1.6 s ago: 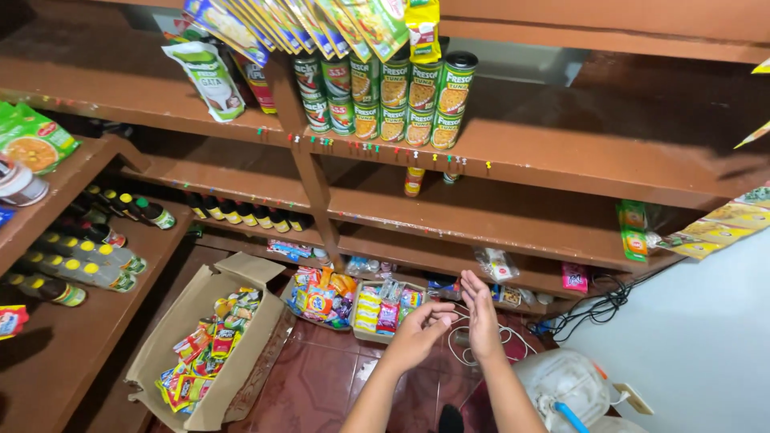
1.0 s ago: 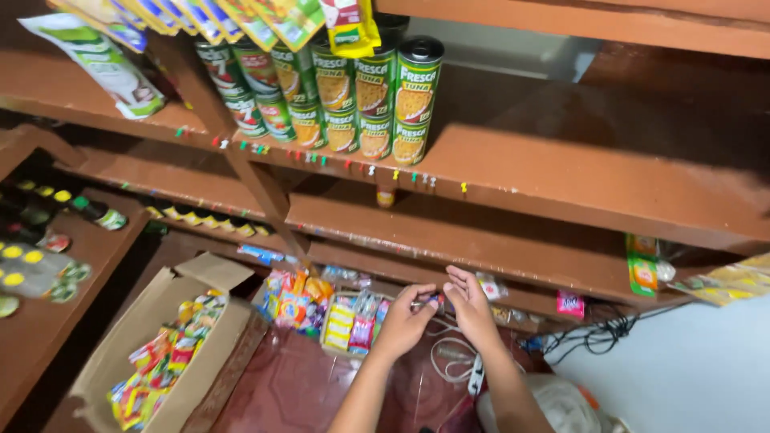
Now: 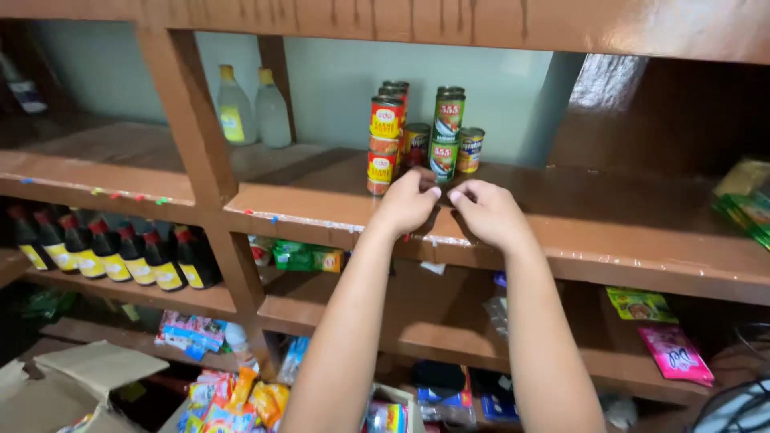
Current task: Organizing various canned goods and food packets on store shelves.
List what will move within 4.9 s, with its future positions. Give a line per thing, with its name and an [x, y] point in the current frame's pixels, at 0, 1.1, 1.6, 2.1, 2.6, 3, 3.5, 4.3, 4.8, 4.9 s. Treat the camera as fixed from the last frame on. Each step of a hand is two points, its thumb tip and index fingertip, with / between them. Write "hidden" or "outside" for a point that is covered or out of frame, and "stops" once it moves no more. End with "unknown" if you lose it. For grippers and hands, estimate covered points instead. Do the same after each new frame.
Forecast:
stack of two green 555 sardine cans: [446, 137] [443, 137] [419, 154] [414, 163] [413, 166] [409, 166] [407, 168] [410, 175] [428, 182] [426, 184]
stack of two green 555 sardine cans: [451, 93] [451, 93] [451, 93] [451, 93] [451, 93] [451, 93] [446, 161] [480, 273] [511, 285] [505, 280]
small blue and yellow can: [470, 149] [470, 149] [470, 149] [464, 152] [486, 154] [490, 159] stops
left hand: [437, 189]/[433, 177] [415, 189]/[419, 159] [425, 174]/[407, 158] [413, 172]/[403, 157] [412, 175]/[402, 161] [408, 177]/[399, 164] [405, 178]/[394, 162] [408, 182]/[402, 166] [421, 190]/[422, 179] [424, 193]/[423, 178]
right hand: [451, 200]/[453, 200] [430, 154]/[456, 140] [426, 202]/[423, 180] [464, 151]/[494, 124] [475, 155]/[494, 131] [433, 148]/[470, 119] [432, 152]/[444, 142] [445, 200]/[445, 170] [464, 194]/[458, 168] [464, 191]/[462, 168]

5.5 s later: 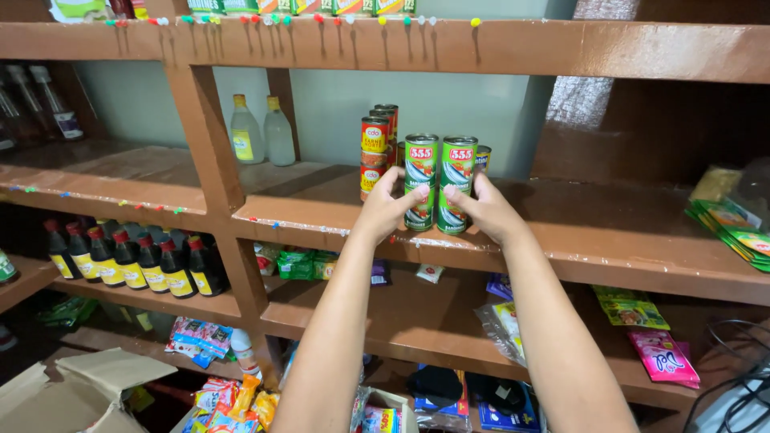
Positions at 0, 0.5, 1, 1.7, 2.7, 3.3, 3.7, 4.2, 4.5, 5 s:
stack of two green 555 sardine cans: [420, 183] [422, 177] outside hidden outside outside outside outside outside outside
stack of two green 555 sardine cans: [456, 185] [458, 152] outside hidden outside outside outside outside stops
left hand: [425, 191]/[417, 182] [426, 173]/[422, 165] outside unknown
right hand: [446, 186]/[449, 163] [441, 189]/[446, 160] outside unknown

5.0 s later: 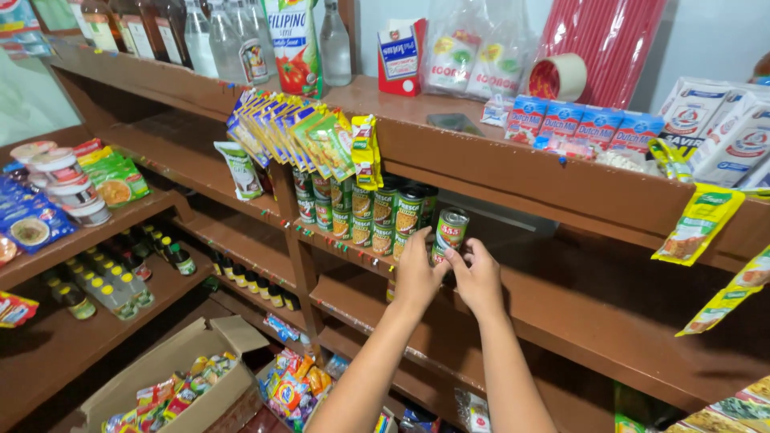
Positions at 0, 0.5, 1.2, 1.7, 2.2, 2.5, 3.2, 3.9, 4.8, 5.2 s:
stack of two green 555 sardine cans: [449, 242] [425, 234] stops
left hand: [449, 261]/[430, 228] [411, 263]/[390, 247] [413, 259]/[391, 245] [400, 255]/[389, 244] [401, 253]/[391, 244] [396, 257]/[383, 249] [373, 357]/[365, 347] [347, 390]/[343, 380] [387, 396]/[387, 387] [374, 347]/[375, 338]
right hand: [448, 253]/[455, 245] [427, 248]/[433, 241] [425, 256]/[432, 246] [425, 256]/[430, 244] [426, 255]/[433, 242] [431, 256]/[441, 238] [390, 369]/[389, 352] [368, 405]/[373, 391] [409, 400]/[410, 389] [403, 355]/[406, 345]

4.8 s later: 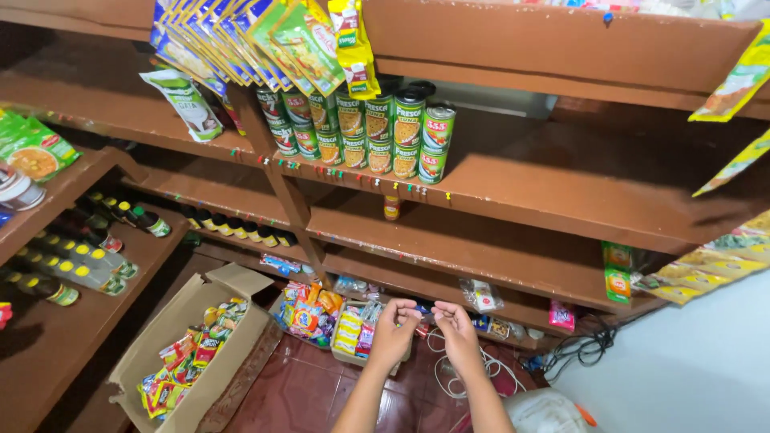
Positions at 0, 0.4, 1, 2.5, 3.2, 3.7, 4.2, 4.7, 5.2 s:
red and yellow CDO can: [392, 201] [392, 201] hidden [407, 242] [507, 175] stops
red and yellow CDO can: [391, 213] [391, 213] hidden [433, 286] [514, 274] [488, 312] [486, 360] [512, 396] [523, 409]
left hand: [418, 316]/[415, 307] [394, 274]/[391, 265] [392, 208]/[389, 195] [412, 259]/[402, 233] [510, 194]/[496, 162] [476, 324]/[476, 282] [483, 409]/[490, 335] outside/[517, 371] outside/[525, 390]
right hand: [439, 313]/[436, 303] [423, 274]/[422, 264] [390, 220]/[404, 204] [434, 281]/[448, 261] [525, 272]/[538, 242] [475, 331]/[501, 298] [487, 374]/[504, 341] [514, 411]/[527, 369] [523, 415]/[548, 390]

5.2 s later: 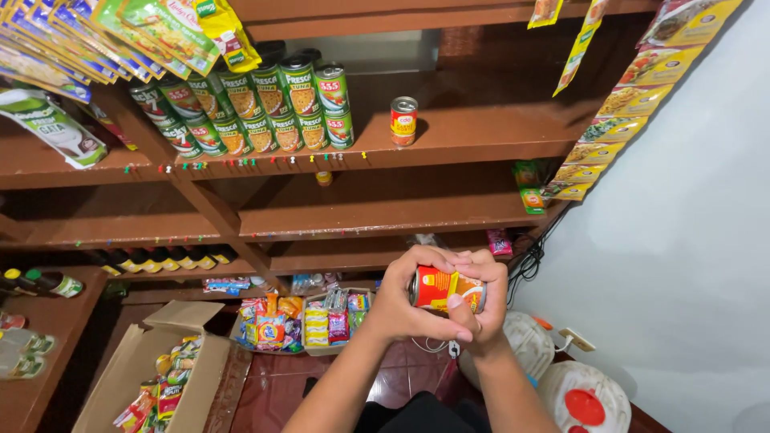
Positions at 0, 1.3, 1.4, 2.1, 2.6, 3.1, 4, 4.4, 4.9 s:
red and yellow CDO can: [403, 121] [403, 121] [403, 121] [403, 121] [403, 121] [403, 121] [400, 128] [396, 128] [364, 119]
red and yellow CDO can: [449, 291] [448, 293] [441, 287] [399, 284] [372, 257] [358, 173] [403, 71] [397, 78] [359, 72]
left hand: [464, 339]/[446, 276] [463, 328]/[445, 270] [456, 322]/[436, 267] [416, 262]/[405, 252] [394, 244]/[390, 237] [385, 192]/[381, 179] [411, 125]/[386, 109] [407, 127]/[384, 106] [354, 143]/[331, 134]
right hand: [454, 301]/[468, 275] [449, 306]/[467, 272] [444, 302]/[461, 269] [410, 287]/[399, 267] [391, 267]/[392, 236] [356, 227]/[365, 198] [401, 84]/[402, 78] [393, 108]/[400, 91] [359, 111]/[360, 94]

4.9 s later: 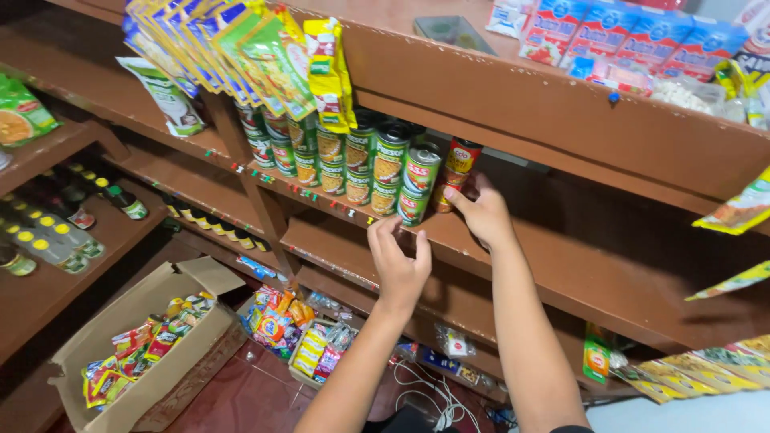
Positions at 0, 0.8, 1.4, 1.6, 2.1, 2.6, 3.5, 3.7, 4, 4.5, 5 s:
red and yellow CDO can: [462, 156] [437, 141] stops
stack of two red and yellow cans: [383, 228] [383, 228] [383, 228] [383, 228] [383, 228] [383, 228] [383, 228] [383, 228] [383, 228] [367, 236] [332, 287]
left hand: [421, 233]/[399, 215] [406, 213]/[391, 198] [395, 220]/[378, 208] [356, 238]/[345, 230] [348, 299]/[348, 290] [344, 311]/[343, 300] [360, 291]/[360, 278] [360, 273]/[360, 262] [362, 237]/[361, 222] [359, 240]/[359, 227] [326, 290]/[327, 281]
right hand: [446, 190]/[455, 169] [434, 185]/[435, 162] [442, 178]/[446, 164] [463, 211]/[465, 213] [366, 291]/[365, 293] [363, 308]/[362, 302] [383, 292]/[383, 283] [381, 270]/[382, 261] [383, 241]/[393, 233] [364, 242]/[375, 237] [335, 295]/[344, 274]

